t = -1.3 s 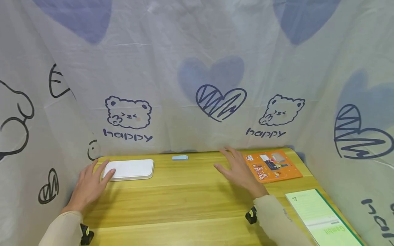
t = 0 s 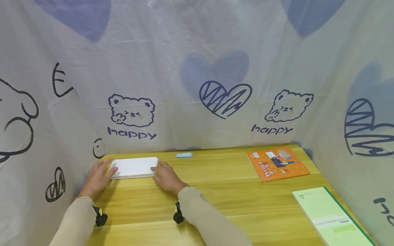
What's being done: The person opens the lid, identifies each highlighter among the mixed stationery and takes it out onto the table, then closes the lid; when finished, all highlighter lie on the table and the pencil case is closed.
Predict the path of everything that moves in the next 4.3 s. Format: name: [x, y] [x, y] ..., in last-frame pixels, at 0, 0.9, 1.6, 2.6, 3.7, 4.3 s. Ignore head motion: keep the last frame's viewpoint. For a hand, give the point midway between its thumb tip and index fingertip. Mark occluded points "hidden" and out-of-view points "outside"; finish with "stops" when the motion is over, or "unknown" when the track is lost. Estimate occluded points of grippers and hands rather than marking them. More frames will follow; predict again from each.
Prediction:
white plastic pencil case: [134, 167] [137, 173] [153, 182] [184, 180] [184, 183] [182, 186]
left hand: [118, 161] [120, 172] [134, 180] [164, 177] [176, 182] [175, 182]
right hand: [154, 170] [156, 173] [174, 177] [203, 177] [192, 179] [192, 182]

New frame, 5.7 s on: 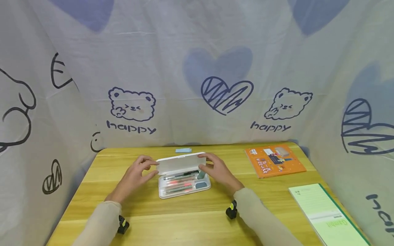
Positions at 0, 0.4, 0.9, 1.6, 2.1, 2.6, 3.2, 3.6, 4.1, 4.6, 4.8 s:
grey-green highlighter: hidden hidden hidden [179, 176] [179, 175] [178, 175] [187, 170] [217, 157] [223, 161] stops
left hand: [160, 167] [170, 179] stops
right hand: [197, 159] [199, 161] [193, 171] [188, 175] [186, 174] [183, 174] [198, 166] [225, 155] [231, 159] stops

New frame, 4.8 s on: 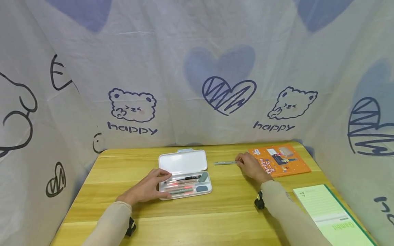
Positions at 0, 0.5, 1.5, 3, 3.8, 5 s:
peach-orange highlighter: [180, 183] [180, 183] [180, 183] [180, 182] [206, 170] [228, 170]
right hand: [233, 160] [233, 160] [191, 178] [185, 177] [215, 166] [233, 167]

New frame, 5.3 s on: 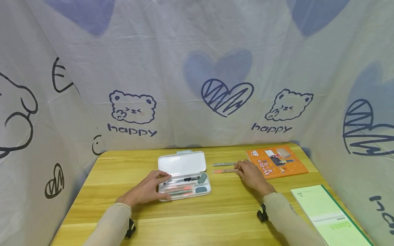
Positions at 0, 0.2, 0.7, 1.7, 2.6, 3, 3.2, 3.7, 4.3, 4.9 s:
orange highlighter: [180, 187] [180, 187] [180, 187] [179, 187] [218, 172] [226, 179] stops
right hand: [232, 168] [231, 166] [208, 174] [186, 181] [225, 169] [233, 175] [233, 176] [234, 176] [214, 176] [189, 187]

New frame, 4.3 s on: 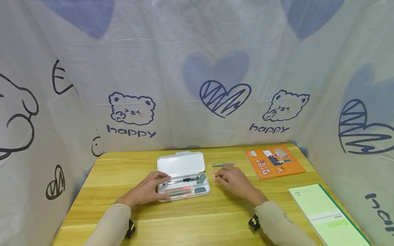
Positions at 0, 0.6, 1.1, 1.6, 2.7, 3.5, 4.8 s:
grey-blue highlighter: [180, 193] [180, 193] [179, 193] [179, 191] [230, 186] stops
right hand: [212, 176] [188, 187] [185, 188] [187, 184] [237, 182] [236, 183] [191, 185]

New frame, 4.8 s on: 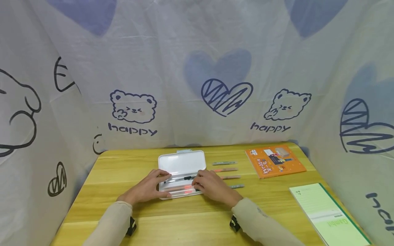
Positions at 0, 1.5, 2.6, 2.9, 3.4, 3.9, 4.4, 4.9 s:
coral-pink highlighter: [180, 189] [178, 189] [232, 194] stops
right hand: [192, 183] [186, 181] [240, 188] [240, 190] [240, 189] [239, 190] [240, 190] [234, 183]

